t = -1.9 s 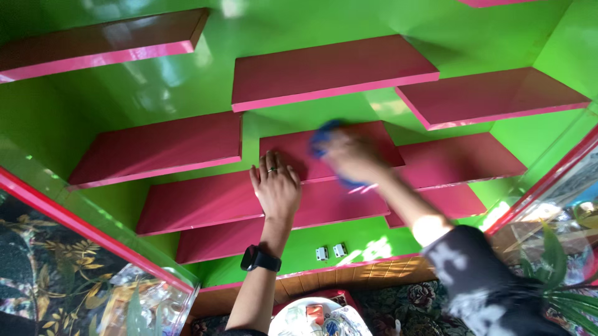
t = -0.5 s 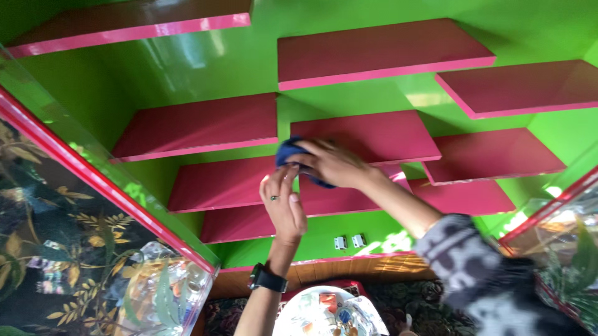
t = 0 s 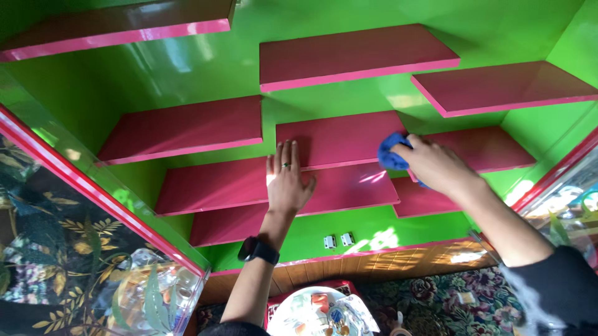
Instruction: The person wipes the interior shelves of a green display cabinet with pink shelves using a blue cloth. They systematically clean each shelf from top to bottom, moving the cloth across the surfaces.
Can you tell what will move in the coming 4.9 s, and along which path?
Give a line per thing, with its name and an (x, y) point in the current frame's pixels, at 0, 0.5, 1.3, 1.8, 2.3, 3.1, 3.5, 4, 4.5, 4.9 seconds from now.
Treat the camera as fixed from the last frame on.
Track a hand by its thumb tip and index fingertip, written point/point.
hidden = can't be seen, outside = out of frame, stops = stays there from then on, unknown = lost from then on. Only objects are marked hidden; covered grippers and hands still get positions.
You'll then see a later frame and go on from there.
blue cloth: (394, 152) (345, 118) (371, 134) (273, 156) (380, 144) (86, 19) outside (221, 18) outside outside
left hand: (311, 172)/(289, 140) (301, 171)/(294, 141) (299, 171)/(290, 139) (277, 207)/(267, 173) (248, 219)/(241, 186) (114, 128)/(58, 63) (90, 81)/(28, 0) outside outside outside
right hand: (410, 164)/(390, 145) (344, 132)/(343, 121) (366, 126)/(373, 108) (286, 166)/(269, 157) (396, 160)/(375, 142) (79, 17)/(77, 18) outside outside outside outside

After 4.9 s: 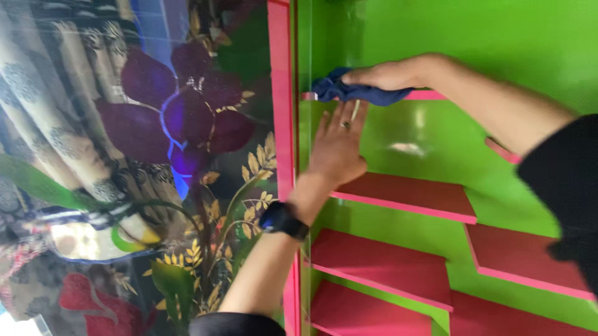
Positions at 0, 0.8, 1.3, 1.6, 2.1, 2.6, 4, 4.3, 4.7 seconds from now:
blue cloth: (357, 90) (368, 226) (296, 253) (316, 286) (309, 286) (323, 324) outside outside outside
left hand: (355, 151)/(361, 98) (315, 325)/(331, 307) outside outside outside outside outside outside outside
right hand: (347, 83)/(353, 91) (380, 268)/(352, 246) (304, 268)/(303, 255) (334, 296)/(321, 283) (322, 298)/(311, 288) (325, 333)/(327, 323) outside outside outside

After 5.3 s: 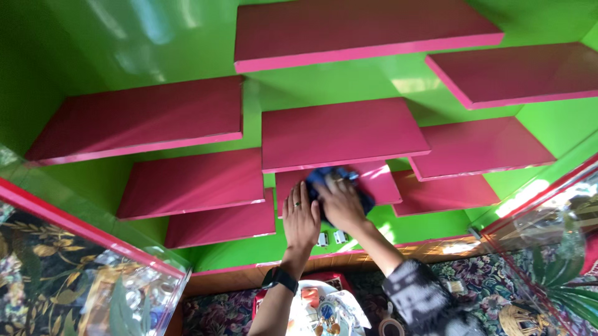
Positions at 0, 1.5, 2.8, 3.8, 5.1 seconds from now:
blue cloth: (331, 183) (281, 147) (426, 154) (480, 170) (447, 198)
left hand: (316, 201)/(301, 181) (344, 240)/(356, 221) (435, 182)/(429, 162) (435, 182)/(432, 160) (429, 181)/(429, 160)
right hand: (344, 189)/(342, 178) (299, 141)/(296, 128) (464, 152)/(463, 139) (482, 169)/(506, 158) (459, 180)/(441, 170)

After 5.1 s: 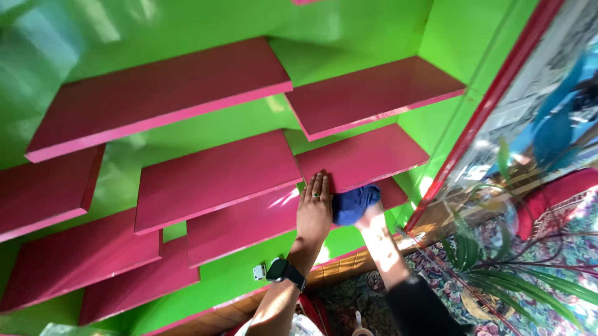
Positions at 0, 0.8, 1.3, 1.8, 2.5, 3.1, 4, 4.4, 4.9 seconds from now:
blue cloth: (353, 203) (364, 181) (374, 161) (361, 236) (374, 203) (364, 219) (371, 210) (321, 236) (367, 204)
left hand: (327, 194)/(323, 174) (340, 134)/(329, 103) (333, 191)/(331, 153) (322, 282)/(322, 253) (326, 269)/(322, 233) (327, 269)/(322, 230) (289, 311)/(291, 290) (308, 310)/(313, 289) (274, 335)/(278, 307)
right hand: (359, 184)/(342, 179) (343, 73)/(331, 77) (332, 133)/(330, 124) (364, 216)/(367, 205) (375, 192)/(380, 190) (371, 197)/(378, 193) (365, 209)/(369, 201) (324, 226)/(325, 214) (353, 203)/(356, 195)

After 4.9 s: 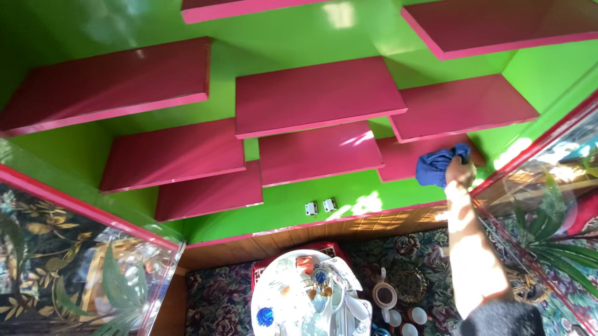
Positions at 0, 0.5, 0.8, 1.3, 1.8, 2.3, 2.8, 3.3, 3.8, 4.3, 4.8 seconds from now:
blue cloth: (437, 165) (347, 167) (291, 154) (343, 147) (273, 166) (387, 158) (265, 220) (210, 200) (247, 190) (217, 228) (231, 234)
left hand: (348, 253)/(353, 231) (315, 205)/(315, 187) (292, 169)/(277, 154) (293, 173)/(278, 157) (271, 203)/(262, 185) (279, 207)/(274, 175) (247, 250)/(237, 222) (214, 285)/(205, 260) (227, 287)/(221, 262) (228, 288)/(217, 264) (236, 287)/(224, 262)
right hand: (423, 161)/(426, 155) (348, 155)/(355, 142) (300, 156)/(299, 143) (333, 152)/(329, 140) (269, 163)/(266, 150) (397, 175)/(390, 156) (273, 222)/(267, 205) (201, 193)/(203, 186) (240, 184)/(236, 176) (222, 226)/(220, 214) (242, 234)/(235, 225)

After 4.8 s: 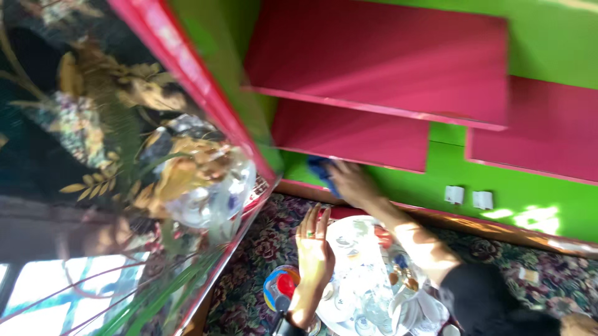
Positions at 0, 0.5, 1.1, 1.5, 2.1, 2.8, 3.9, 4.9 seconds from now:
blue cloth: (320, 172) (407, 163) (454, 201) (586, 231) (449, 235) (454, 180) (561, 108) outside
left hand: (321, 240)/(323, 208) (371, 242)/(382, 212) (428, 233)/(439, 202) (449, 239)/(450, 205) (441, 241)/(446, 210) (426, 234)/(436, 206) (476, 144)/(479, 95) outside
right hand: (334, 178)/(329, 164) (396, 185)/(397, 177) (462, 206)/(462, 195) (560, 216)/(570, 218) (466, 227)/(470, 223) (454, 193)/(462, 183) (531, 119)/(535, 112) outside

